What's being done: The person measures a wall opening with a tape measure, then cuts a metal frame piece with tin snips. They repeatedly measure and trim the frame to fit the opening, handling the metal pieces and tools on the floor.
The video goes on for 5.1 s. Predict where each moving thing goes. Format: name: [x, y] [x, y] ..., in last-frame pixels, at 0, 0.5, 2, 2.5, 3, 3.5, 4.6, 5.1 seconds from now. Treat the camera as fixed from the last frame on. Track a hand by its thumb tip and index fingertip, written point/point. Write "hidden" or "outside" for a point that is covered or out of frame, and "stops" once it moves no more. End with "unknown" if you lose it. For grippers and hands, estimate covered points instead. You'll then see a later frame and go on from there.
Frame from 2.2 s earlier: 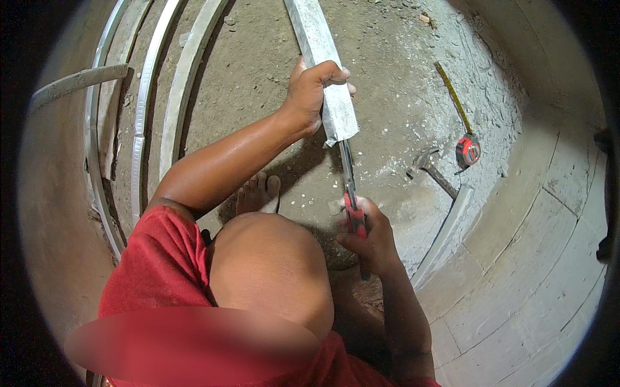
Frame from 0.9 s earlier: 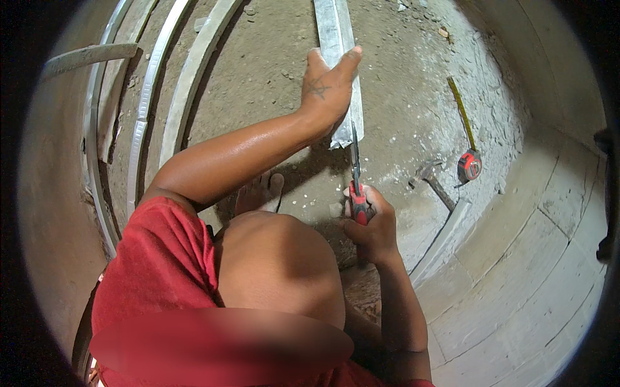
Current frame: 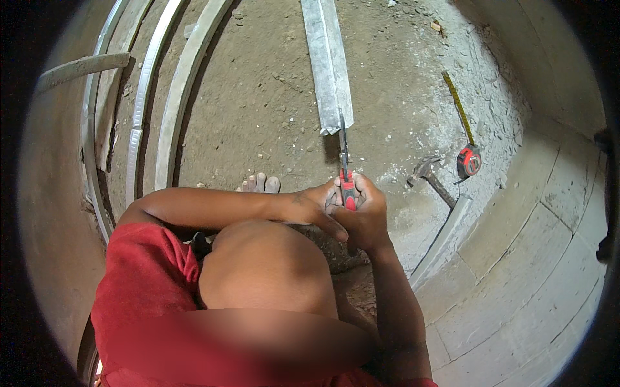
galvanized metal frame piece: [325, 39] [322, 36] [313, 39] [315, 40] [325, 41] [316, 26] [352, 73] [342, 93]
red-handled tin snips: [347, 182] [343, 181] [332, 175] [332, 176] [347, 184] [342, 184] [386, 236] [384, 238]
left hand: [342, 240]/[361, 195] [350, 214]/[358, 191] [346, 207]/[350, 195] [343, 207]/[348, 196] [311, 71]/[321, 75] [337, 58]/[334, 72] [228, 101]/[242, 68] [244, 97]/[265, 73]
right hand: [333, 205]/[337, 182] [326, 198]/[337, 182] [318, 205]/[330, 187] [314, 204]/[327, 187] [338, 206]/[340, 192] [331, 204]/[338, 179] [382, 249]/[396, 234] [435, 176]/[445, 171]

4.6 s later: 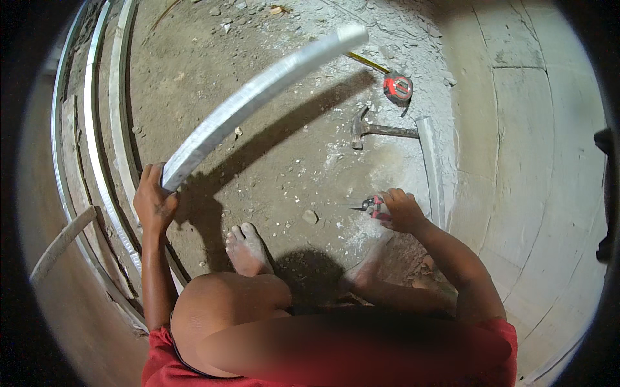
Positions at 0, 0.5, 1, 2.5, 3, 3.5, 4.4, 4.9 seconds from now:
galvanized metal frame piece: [242, 104] [251, 123] [247, 119] [285, 112] [292, 105] [291, 106] [290, 112] [285, 114]
red tape measure with yellow blade: [397, 88] [397, 88] [396, 109] [272, 156] [235, 168] [273, 172] [323, 110] [262, 115]
left hand: [171, 196]/[163, 167] [183, 183]/[183, 156] [182, 148]/[179, 123] [296, 131]/[293, 146] [248, 135]/[245, 150] [283, 146]/[277, 155] [336, 102]/[334, 108] [285, 98]/[278, 108]
right hand: [383, 217]/[385, 196] [378, 125]/[384, 113] [390, 91]/[396, 85] [425, 170]/[427, 160] [354, 104]/[359, 99] [364, 103]/[370, 97] [373, 84]/[374, 85] [363, 93]/[367, 99]

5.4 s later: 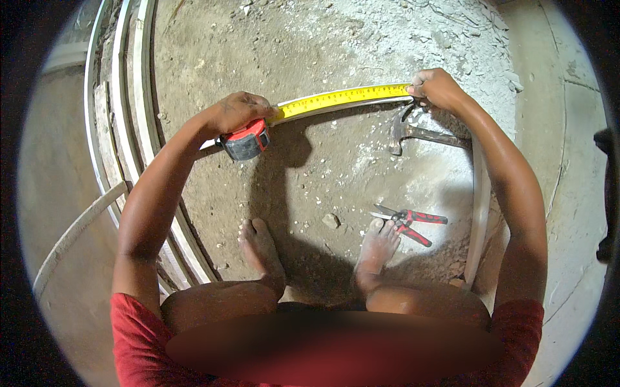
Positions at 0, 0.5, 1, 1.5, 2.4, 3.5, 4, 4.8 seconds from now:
red tape measure with yellow blade: [246, 140] [252, 147] [247, 143] [243, 141] [240, 141] [260, 150] [261, 152] [254, 154]
thin wire strand: hidden hidden hidden hidden hidden outside outside [379, 29]
left hand: [275, 112]/[268, 124] [276, 115]/[265, 126] [268, 111]/[262, 120] [268, 107]/[259, 119] [265, 110]/[256, 121] [278, 122]/[276, 124] [275, 119]/[272, 124] [272, 121]/[268, 128]
right hand: [407, 91]/[416, 95] [408, 92]/[415, 96] [426, 137]/[439, 131] [423, 203]/[430, 194] [461, 194]/[467, 187] [423, 135]/[425, 126] [390, 22]/[405, 30] [409, 42]/[416, 37]

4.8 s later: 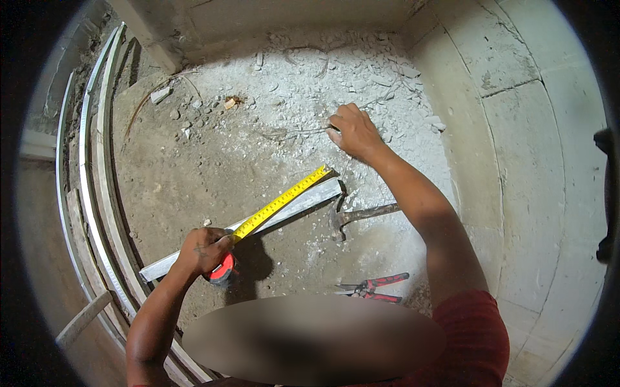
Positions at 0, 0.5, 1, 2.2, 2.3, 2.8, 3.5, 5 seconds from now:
thin bent wire: hidden [380, 87] [377, 86] [402, 175] [403, 172] [381, 157] [387, 163] [391, 193]
thin wire strand: [300, 132] [289, 122] stops
right hand: [330, 132]/[336, 125] [311, 89]/[325, 82] [315, 87]/[328, 79] [426, 169]/[431, 153] [422, 166]/[426, 148] [354, 177]/[348, 165] [366, 164]/[366, 162] [353, 201]/[351, 198]

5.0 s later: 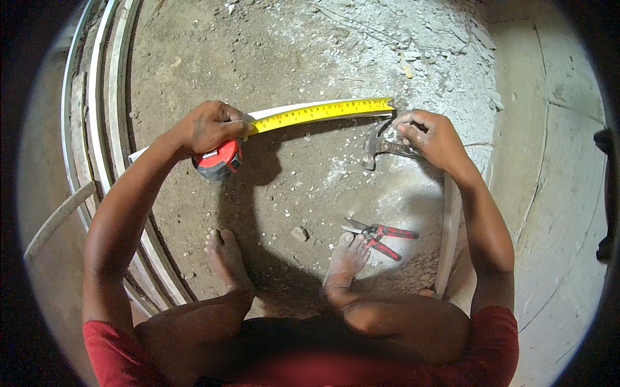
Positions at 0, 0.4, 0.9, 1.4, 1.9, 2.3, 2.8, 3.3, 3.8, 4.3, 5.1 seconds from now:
thin bent wire: [441, 140] [439, 139] [432, 122] [427, 111] [430, 101] [424, 96] stops
right hand: [401, 130]/[400, 127] [403, 120]/[404, 116] [363, 115]/[370, 113] [363, 106]/[369, 103] [364, 101]/[369, 100] stops

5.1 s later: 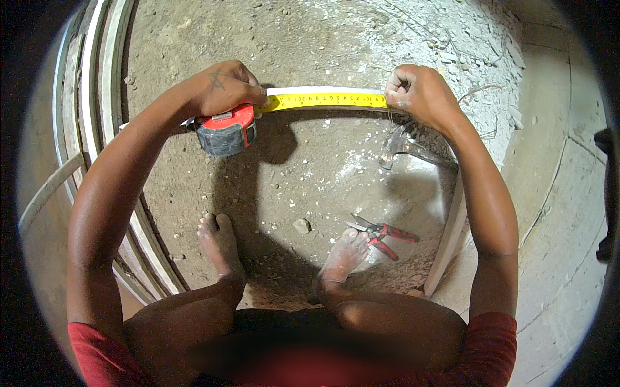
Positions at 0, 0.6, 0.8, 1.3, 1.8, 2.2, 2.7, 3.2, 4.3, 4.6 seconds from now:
red tape measure with yellow blade: [227, 131] [227, 131] [227, 130] [222, 136] [222, 142] [228, 154] [225, 148] [223, 137] stops
thin bent wire: [457, 100] [457, 98] [457, 100] [489, 135] [486, 139] [484, 141] [468, 128] [459, 116] stops
left hand: [264, 100]/[246, 112] [263, 98]/[243, 113] [266, 99]/[247, 113] [260, 104]/[251, 114] [257, 113]/[247, 119] [260, 122]/[255, 124] [262, 117]/[253, 123] [264, 110]/[261, 118] [264, 111]/[255, 122] [256, 113]/[256, 118]
right hand: [394, 95]/[399, 93] [393, 95]/[399, 93] [391, 94]/[396, 91] [436, 109]/[441, 110] [429, 120]/[433, 121] [425, 120]/[432, 123] [401, 116]/[407, 112] [392, 109]/[396, 105] stops

